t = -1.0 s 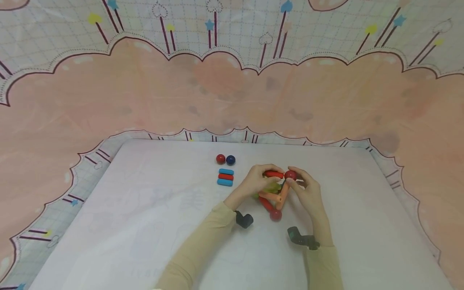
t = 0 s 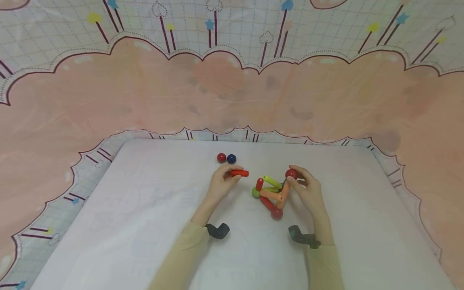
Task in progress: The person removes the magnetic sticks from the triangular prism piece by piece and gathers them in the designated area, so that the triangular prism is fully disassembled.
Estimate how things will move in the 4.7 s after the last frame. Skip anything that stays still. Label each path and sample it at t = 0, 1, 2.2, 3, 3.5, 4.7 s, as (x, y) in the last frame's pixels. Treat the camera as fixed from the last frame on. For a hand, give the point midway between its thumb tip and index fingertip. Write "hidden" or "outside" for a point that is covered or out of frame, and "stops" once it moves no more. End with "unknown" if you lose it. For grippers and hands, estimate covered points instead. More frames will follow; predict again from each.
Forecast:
short red magnetic stick: (240, 172) (225, 186) stops
left hand: (237, 172) (218, 186) (252, 189) (255, 192) (257, 193) (253, 189)
right hand: (284, 172) (284, 171) (282, 171) (301, 181) (298, 174) (253, 196)

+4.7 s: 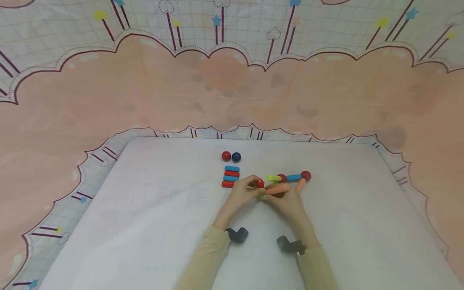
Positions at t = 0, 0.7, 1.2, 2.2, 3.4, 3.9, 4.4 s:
short red magnetic stick: (260, 184) (257, 184) (248, 179) (228, 188) stops
long peach magnetic stick: (277, 189) (277, 189) (277, 189) (277, 189) (276, 189) (272, 189) (260, 187)
left hand: (259, 187) (256, 187) (246, 182) (219, 188) (265, 192) (262, 193) (256, 190)

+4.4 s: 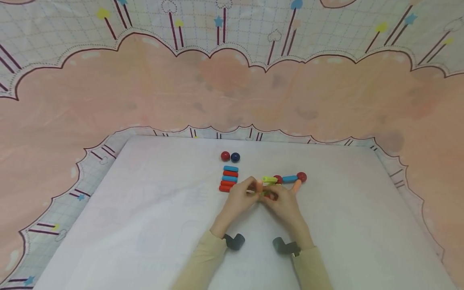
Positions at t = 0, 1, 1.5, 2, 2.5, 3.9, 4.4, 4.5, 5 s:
long peach magnetic stick: (259, 187) (251, 178) (228, 164) (204, 158) (202, 165) hidden (202, 167) stops
left hand: (255, 191) (248, 184) (223, 169) (197, 161) (193, 167) (214, 161) (251, 174) (255, 177) (269, 179)
right hand: (257, 193) (257, 193) (257, 194) (257, 193) (256, 193) (264, 191) (275, 181) stops

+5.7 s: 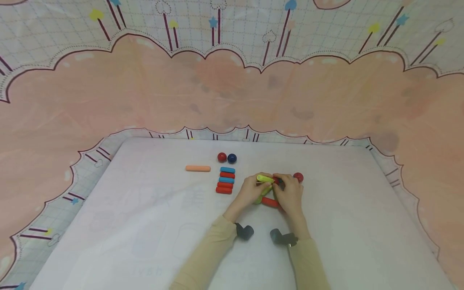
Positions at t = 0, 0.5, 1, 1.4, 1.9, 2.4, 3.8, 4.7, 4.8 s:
long lime magnetic stick: (265, 179) (262, 172) (240, 169) (212, 164) (197, 170) stops
left hand: (267, 181) (264, 176) (238, 174) (206, 169) (187, 171) (188, 175) (181, 169) (235, 181) (240, 183)

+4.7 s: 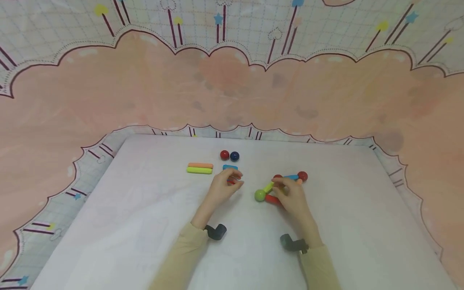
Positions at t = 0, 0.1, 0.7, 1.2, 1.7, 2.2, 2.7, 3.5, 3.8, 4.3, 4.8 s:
green magnetic ball: (260, 195) (260, 195) (260, 195) (260, 195) (260, 194) (259, 195) (258, 197) (232, 168) (218, 156) (213, 152) (214, 154)
left hand: (238, 179) (243, 182) (257, 193) (258, 194) (259, 195) (258, 196) (257, 197) (230, 168) (215, 156) (209, 151) (211, 153)
right hand: (268, 185) (268, 187) (262, 196) stops

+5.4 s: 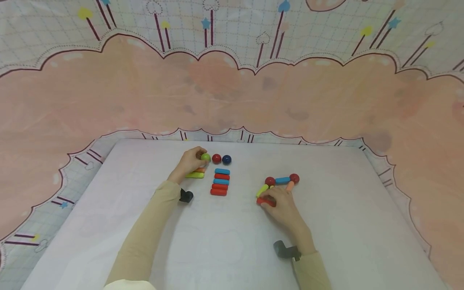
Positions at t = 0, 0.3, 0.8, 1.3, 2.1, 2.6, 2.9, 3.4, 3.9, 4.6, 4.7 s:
short red magnetic stick: (266, 201) (266, 202) (265, 203) (265, 203) (260, 193) (260, 193) (259, 193) (258, 194) (258, 196) (236, 200) (230, 199)
left hand: (203, 156) (202, 155) (197, 151) (224, 164) (253, 189) (255, 190) (258, 193) (258, 194) (258, 196) (231, 198) (224, 198)
right hand: (256, 201) (256, 200) (260, 197) (270, 201) (264, 196) stops

